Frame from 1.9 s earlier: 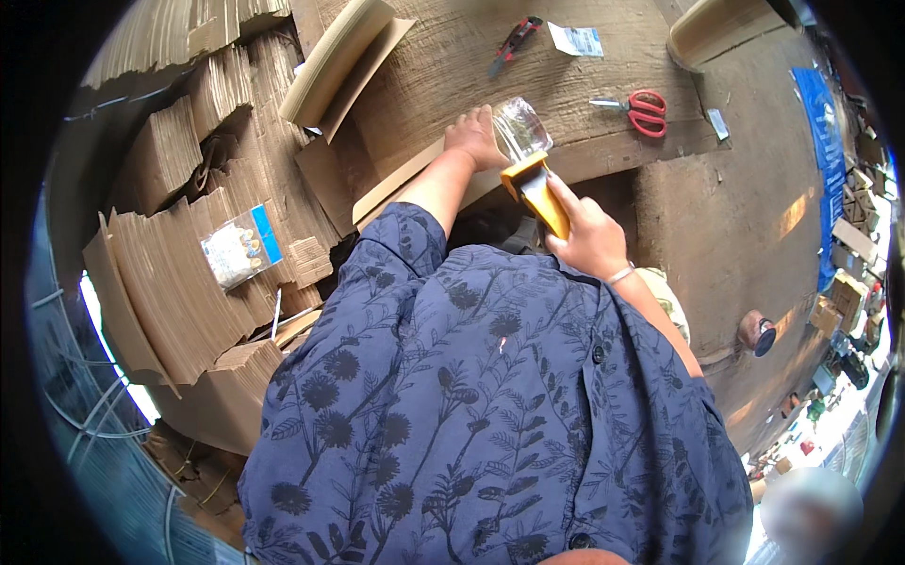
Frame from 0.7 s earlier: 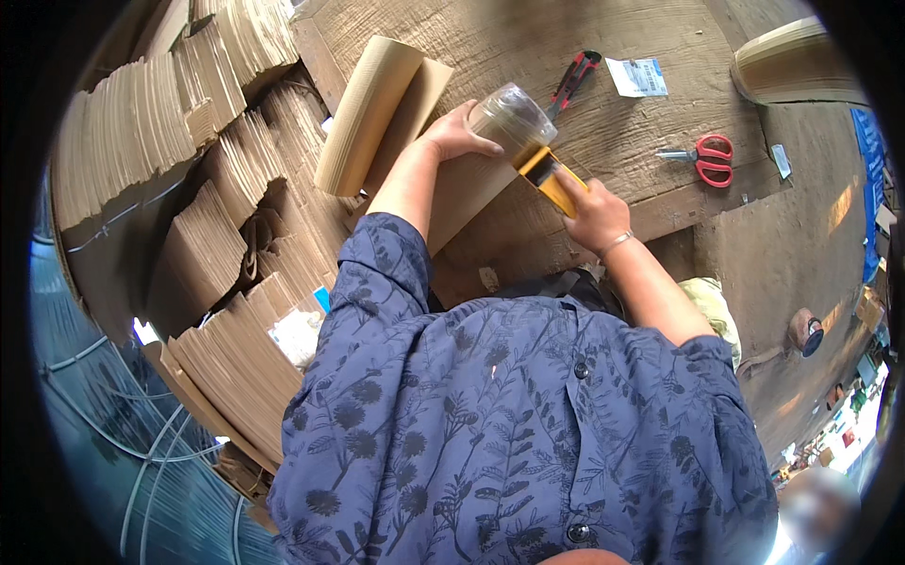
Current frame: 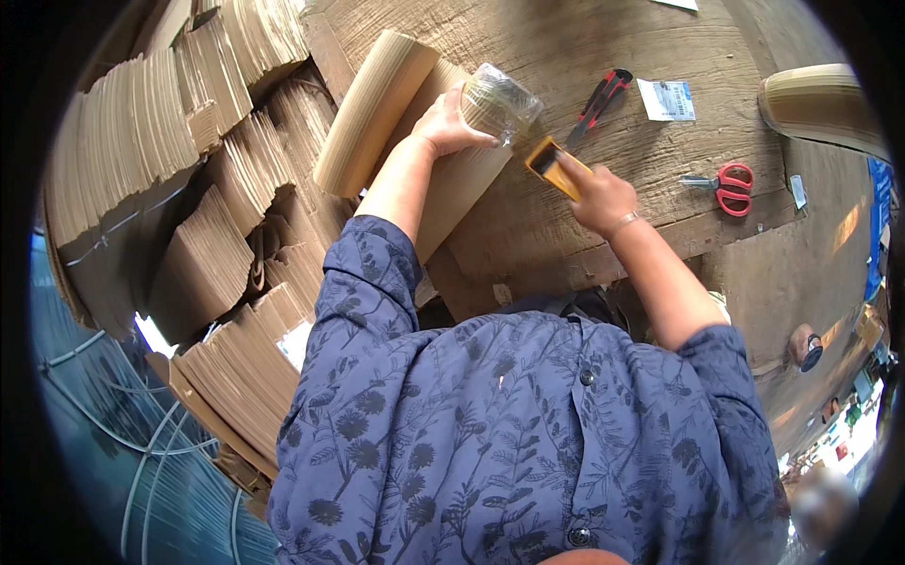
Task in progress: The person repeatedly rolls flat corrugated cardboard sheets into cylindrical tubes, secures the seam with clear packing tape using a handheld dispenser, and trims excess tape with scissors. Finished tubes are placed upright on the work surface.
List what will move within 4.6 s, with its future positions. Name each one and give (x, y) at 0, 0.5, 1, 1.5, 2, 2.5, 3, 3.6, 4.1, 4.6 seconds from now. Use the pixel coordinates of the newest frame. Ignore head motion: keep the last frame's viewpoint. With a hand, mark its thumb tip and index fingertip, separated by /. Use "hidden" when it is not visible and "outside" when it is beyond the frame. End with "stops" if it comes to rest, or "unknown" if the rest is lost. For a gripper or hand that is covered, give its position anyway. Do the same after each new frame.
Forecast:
taped cardboard tube: (460, 169) (518, 248) (482, 230) (449, 198) (446, 184) (517, 247) (499, 230) (470, 206) (466, 214) (520, 188)
yellow tape dispenser: (560, 171) (613, 259) (602, 264) (529, 176) (559, 184) (613, 256) (598, 247) (560, 204) (634, 260) (673, 224)
left hand: (493, 144)/(459, 79) (545, 207)/(549, 173) (538, 210)/(499, 142) (471, 157)/(438, 108) (475, 154)/(441, 98) (535, 206)/(547, 175) (535, 210)/(494, 142) (482, 173)/(469, 131) (397, 276)/(390, 246) (452, 178)/(436, 160)
right hand: (580, 199)/(561, 157) (623, 288)/(618, 245) (623, 294)/(613, 249) (552, 205)/(537, 167) (581, 210)/(562, 173) (624, 281)/(617, 238) (620, 275)/(607, 236) (585, 221)/(568, 190) (652, 280)/(641, 242) (684, 243)/(687, 189)

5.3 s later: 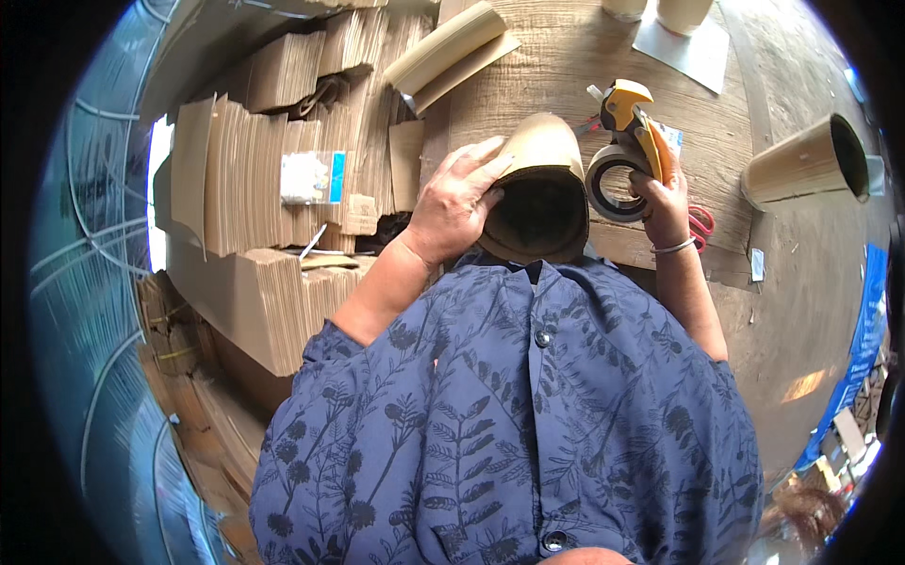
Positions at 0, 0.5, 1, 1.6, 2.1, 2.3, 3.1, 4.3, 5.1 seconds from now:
taped cardboard tube: (536, 186) (510, 177) (508, 173) (531, 182) (508, 177) (520, 183) (509, 173) (497, 181) (475, 173)
yellow tape dispenser: (626, 145) (605, 151) (600, 170) (601, 169) (583, 154) (602, 208) (590, 168) (614, 181) (541, 175)
left hand: (492, 191)/(516, 158) (498, 163)/(527, 150) (504, 137)/(513, 112) (479, 212)/(478, 199) (480, 189)/(473, 171) (473, 207)/(474, 201) (502, 185)/(511, 165) (479, 203)/(501, 182) (460, 198)/(476, 185)
right hand: (636, 178)/(642, 126) (616, 193)/(624, 125) (631, 205)/(609, 137) (630, 192)/(601, 140) (612, 180)/(580, 130) (628, 234)/(605, 178) (609, 185)/(561, 141) (606, 209)/(613, 163) (531, 197)/(539, 149)

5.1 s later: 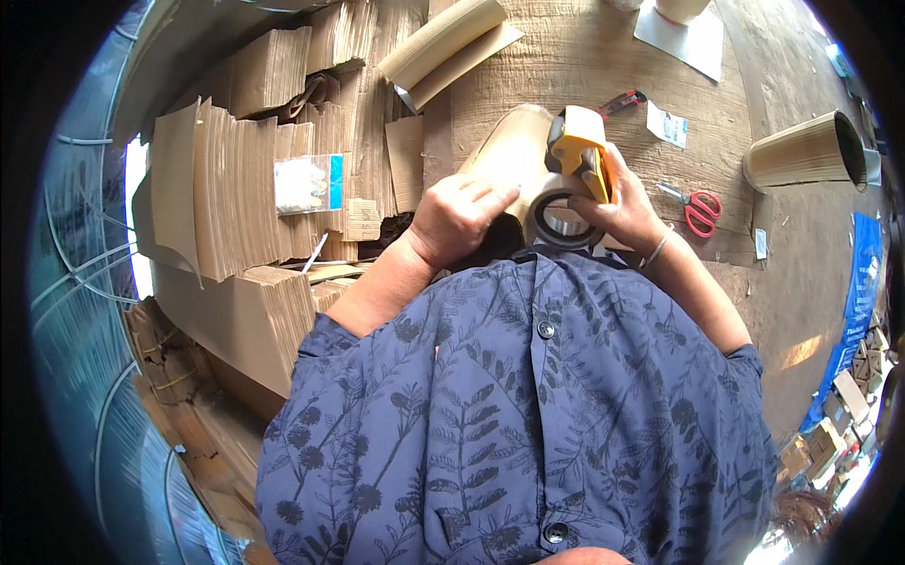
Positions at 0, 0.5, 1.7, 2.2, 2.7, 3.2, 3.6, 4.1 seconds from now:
taped cardboard tube: (509, 172) (522, 198) (545, 184) (558, 186) (563, 191) (563, 194) (566, 196) (572, 196)
yellow tape dispenser: (577, 172) (563, 150) (614, 164) (638, 165) (655, 165) (660, 174) (667, 176) (657, 174)
red-handled scissors: (696, 208) (696, 208) (685, 211) (703, 288) (685, 281) (668, 271) (667, 260) (671, 249)
left hand: (494, 200)/(511, 185) (513, 212)/(521, 196) (598, 176)/(616, 152) (620, 178)/(641, 144) (639, 184)/(656, 153) (644, 191)/(661, 159) (650, 185)/(663, 144) (647, 180)/(659, 140)
right hand: (569, 195)/(572, 145) (574, 180)/(556, 116) (692, 229)/(697, 217) (695, 314)/(686, 259) (679, 284)/(663, 289) (653, 275)/(645, 295) (653, 269)/(640, 274) (653, 259)/(639, 262)

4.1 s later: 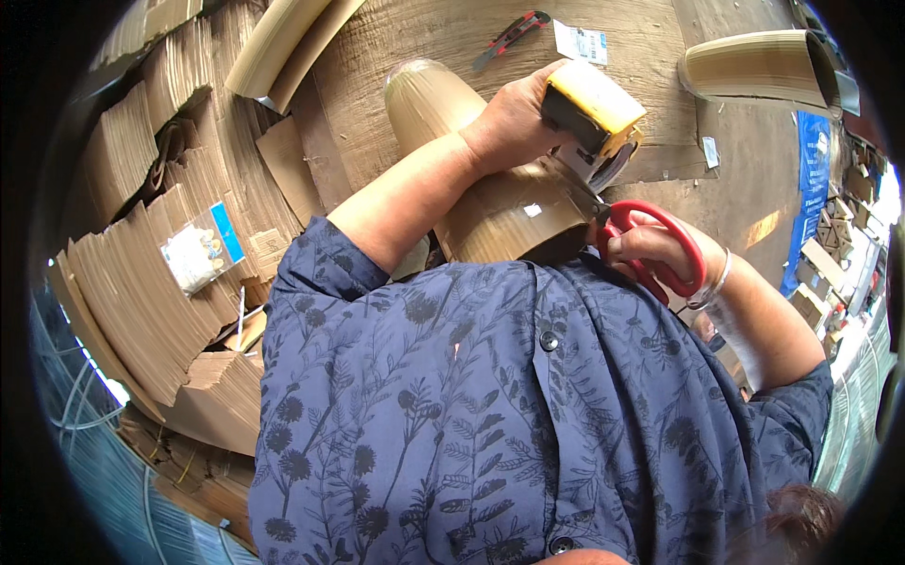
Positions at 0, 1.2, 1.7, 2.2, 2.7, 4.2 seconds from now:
taped cardboard tube: (488, 177) hidden (484, 173) (482, 168) (483, 171) (407, 15)
yellow tape dispenser: (594, 124) hidden (582, 115) (576, 112) (579, 106) (349, 236)
red-handled scissors: (632, 233) (648, 260) (635, 242) (660, 229) (606, 140) hidden
right hand: (610, 248)/(591, 243) (638, 288)/(619, 256) (624, 271)/(607, 238) (644, 220)/(645, 174) (568, 146)/(586, 116) outside

